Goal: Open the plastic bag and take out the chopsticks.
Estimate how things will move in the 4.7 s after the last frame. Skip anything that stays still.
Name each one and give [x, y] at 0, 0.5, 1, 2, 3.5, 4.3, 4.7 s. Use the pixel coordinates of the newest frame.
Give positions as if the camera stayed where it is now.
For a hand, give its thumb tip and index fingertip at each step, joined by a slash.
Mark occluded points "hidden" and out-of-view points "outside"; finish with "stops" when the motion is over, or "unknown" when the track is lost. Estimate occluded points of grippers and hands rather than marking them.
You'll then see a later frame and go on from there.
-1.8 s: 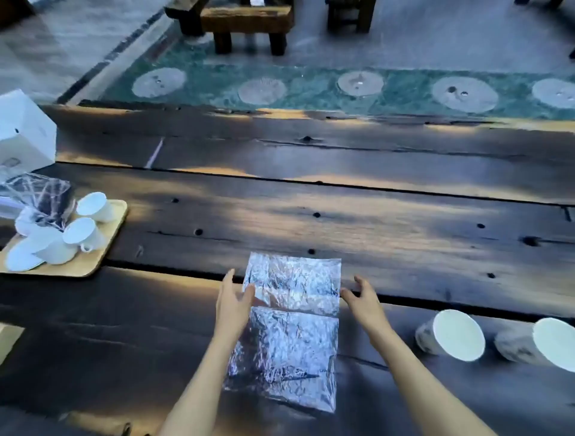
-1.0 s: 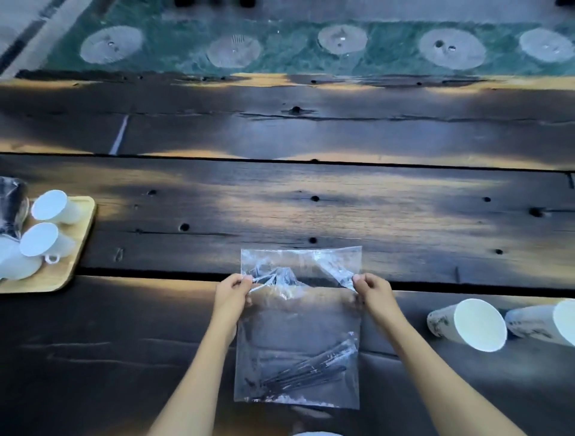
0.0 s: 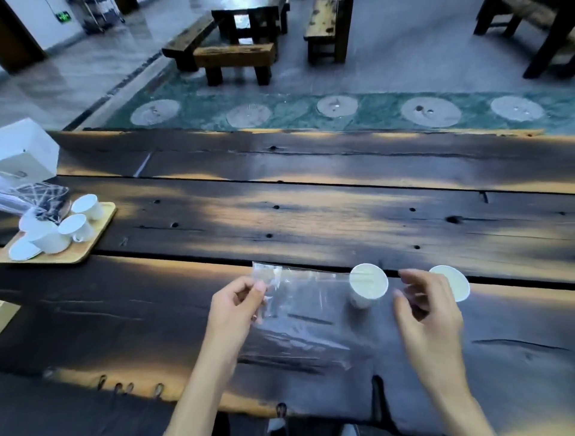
clear plastic bag: [305, 319] [288, 325] [289, 314] [295, 300] [315, 329] [293, 231] [340, 261]
bunch of bare black chopsticks: [280, 363] hidden hidden [280, 344] hidden [267, 300] [258, 299]
left hand: [263, 282]/[271, 295] [280, 288]/[289, 291] [276, 279]/[278, 293] [227, 253]/[236, 266] [323, 247]/[313, 256] [237, 282]/[271, 283] [257, 281]/[267, 268]
right hand: [396, 291]/[396, 276] [279, 290]/[280, 279] [295, 254]/[301, 267] [359, 277]/[358, 283] [346, 278]/[355, 306] [357, 219]/[351, 228] [456, 240]/[447, 210]

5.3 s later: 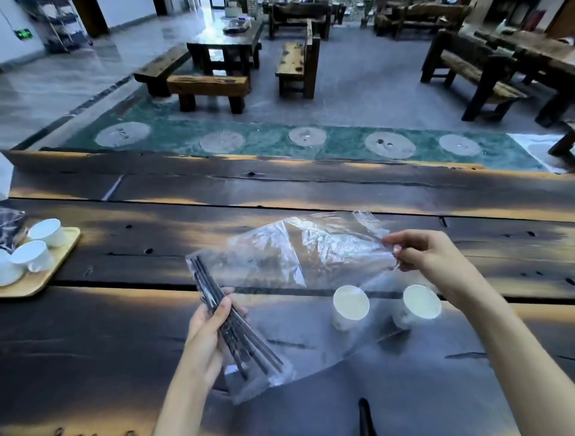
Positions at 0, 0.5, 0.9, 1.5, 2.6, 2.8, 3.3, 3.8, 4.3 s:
clear plastic bag: [310, 297] [293, 304] [296, 312] [305, 319] [323, 398] [328, 397] [327, 391] [324, 371] [291, 360]
bunch of bare black chopsticks: [226, 316] [218, 319] [216, 324] [224, 327] [275, 370] [286, 378] [284, 367] [279, 347] [268, 328]
bunch of plastic-wrapped chopsticks: [247, 328] [239, 329] [234, 335] [242, 344] [279, 389] [293, 391] [291, 384] [281, 361] [274, 342]
left hand: [230, 299]/[234, 291] [228, 299]/[229, 291] [226, 303]/[225, 304] [231, 306]/[229, 307] [268, 355]/[271, 351] [274, 355]/[273, 355] [270, 352]/[266, 353] [235, 332]/[238, 338] [205, 326]/[210, 334]
right hand: [396, 252]/[382, 244] [371, 261]/[377, 264] [376, 265]/[381, 268] [384, 289]/[367, 289] [271, 363]/[273, 364] [267, 346]/[269, 355] [262, 349]/[260, 347] [266, 313]/[265, 321] [258, 300]/[255, 305]

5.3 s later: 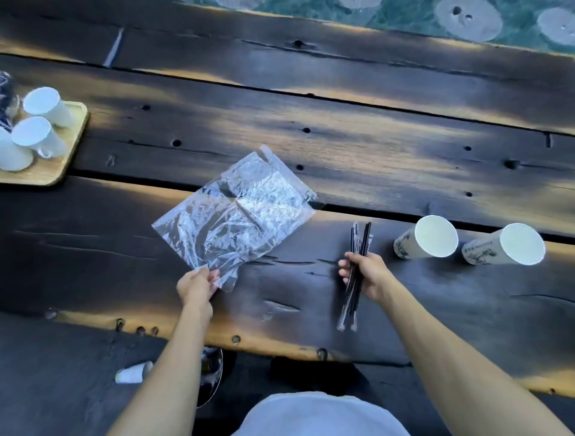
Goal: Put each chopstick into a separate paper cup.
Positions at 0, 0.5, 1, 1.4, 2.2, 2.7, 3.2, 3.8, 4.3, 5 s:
bunch of bare black chopsticks: [358, 272] [329, 263] [310, 249] [306, 255] [318, 262] [305, 259] [316, 258] [347, 259] [390, 254] [468, 239]
bunch of plastic-wrapped chopsticks: [351, 279] [339, 274] [339, 274] [339, 274] [352, 274] stops
left hand: [207, 268]/[209, 269] [268, 302]/[272, 296] [312, 255]/[298, 253] [308, 261]/[306, 263] [324, 262]/[324, 268] [317, 255]/[317, 262] [315, 253]/[319, 259] [361, 245]/[361, 259] [384, 278]/[404, 271] [315, 279]/[318, 276]
right hand: [348, 256]/[346, 256] [361, 268]/[354, 259] [383, 296]/[378, 287] [368, 271]/[359, 267] [350, 262]/[355, 266] [336, 263]/[341, 263] [335, 257]/[341, 263] [361, 266]/[355, 265] [387, 258]/[385, 257] [472, 231]/[474, 240]

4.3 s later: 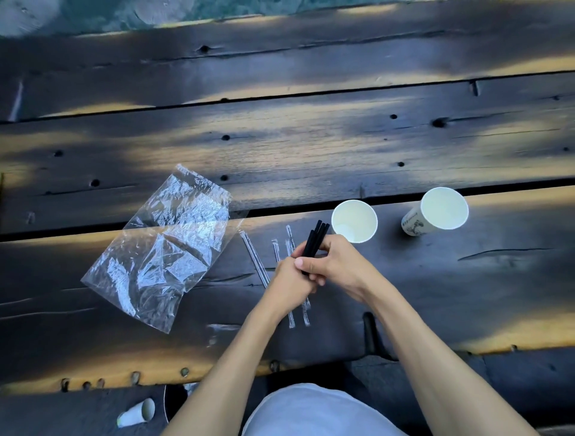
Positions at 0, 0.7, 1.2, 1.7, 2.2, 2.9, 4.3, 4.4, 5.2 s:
clear plastic bag: [164, 248] [164, 248] [164, 248] [164, 248] [164, 248] [164, 248] [164, 248] [164, 248] [182, 246]
bunch of bare black chopsticks: [310, 252] [385, 218] [370, 222] [369, 218] stops
bunch of plastic-wrapped chopsticks: [283, 277] [283, 277] [290, 275] [293, 275] [294, 285] [356, 295] [468, 208] [465, 214] [451, 215]
left hand: [307, 278]/[321, 268] [254, 290]/[256, 286] [273, 291]/[276, 287] [279, 275]/[283, 265] [280, 278]/[289, 274] [319, 293]/[315, 282] [320, 290]/[299, 260] [273, 283]/[260, 265] [196, 309]/[189, 318]
right hand: [296, 260]/[297, 259] [383, 210]/[384, 219] [388, 212]/[386, 211] [309, 272]/[300, 268] [289, 273]/[291, 277] [356, 290]/[359, 290] [523, 196]/[535, 180] [506, 205]/[495, 191] [235, 275]/[236, 282]

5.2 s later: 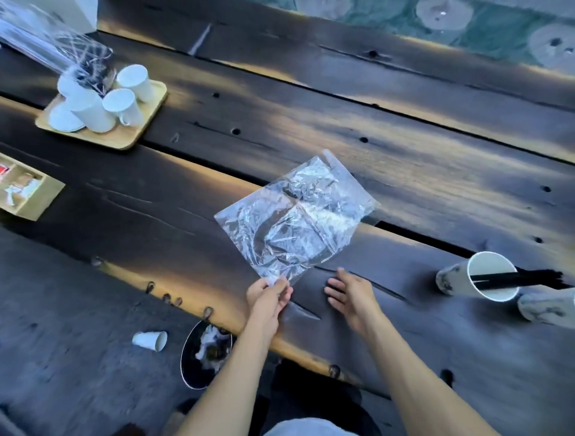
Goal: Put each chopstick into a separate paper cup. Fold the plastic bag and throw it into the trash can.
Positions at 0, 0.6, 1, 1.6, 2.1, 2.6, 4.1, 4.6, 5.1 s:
clear plastic bag: [296, 218] [324, 244] [352, 264] [349, 264] [362, 241] [354, 269] [348, 270] [339, 275] [348, 278]
left hand: [287, 281]/[281, 286] [336, 309]/[335, 313] [288, 320]/[291, 319] [310, 206]/[304, 191] [312, 190]/[317, 186] [285, 256]/[298, 254] [320, 263]/[326, 264] [340, 233]/[348, 229] [323, 252]/[322, 250]
right hand: [337, 268]/[333, 274] [352, 284]/[355, 289] [394, 299]/[397, 303] [417, 235]/[413, 233] [425, 211]/[425, 207] [425, 268]/[413, 266] [417, 307]/[412, 301] [397, 287]/[405, 281] [388, 240]/[390, 239]

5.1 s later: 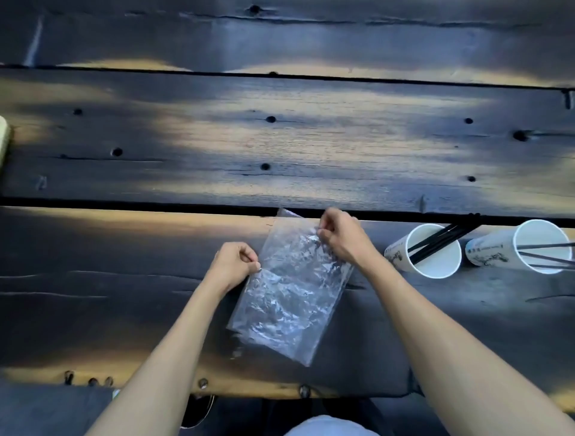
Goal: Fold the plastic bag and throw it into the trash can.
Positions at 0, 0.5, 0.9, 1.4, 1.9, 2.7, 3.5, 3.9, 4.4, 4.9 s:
clear plastic bag: [292, 288] [294, 263] [296, 266] [303, 289] [303, 292] [305, 297] [302, 298] [309, 295] [303, 296] [310, 301]
left hand: [258, 266]/[255, 266] [252, 269]/[252, 265] [250, 271]/[252, 267] [250, 263]/[258, 265] [265, 279]/[261, 267] [254, 278]/[257, 275] [260, 286]/[260, 284] [284, 307]/[286, 280] [281, 310]/[275, 280] [266, 278]/[264, 270]
right hand: [322, 233]/[323, 231] [326, 254]/[330, 248] [333, 255]/[333, 250] [346, 253]/[337, 254] [349, 263]/[337, 258] [351, 288]/[348, 272] [322, 292]/[318, 273] [293, 308]/[295, 280] [323, 294]/[331, 265] [335, 269]/[333, 266]

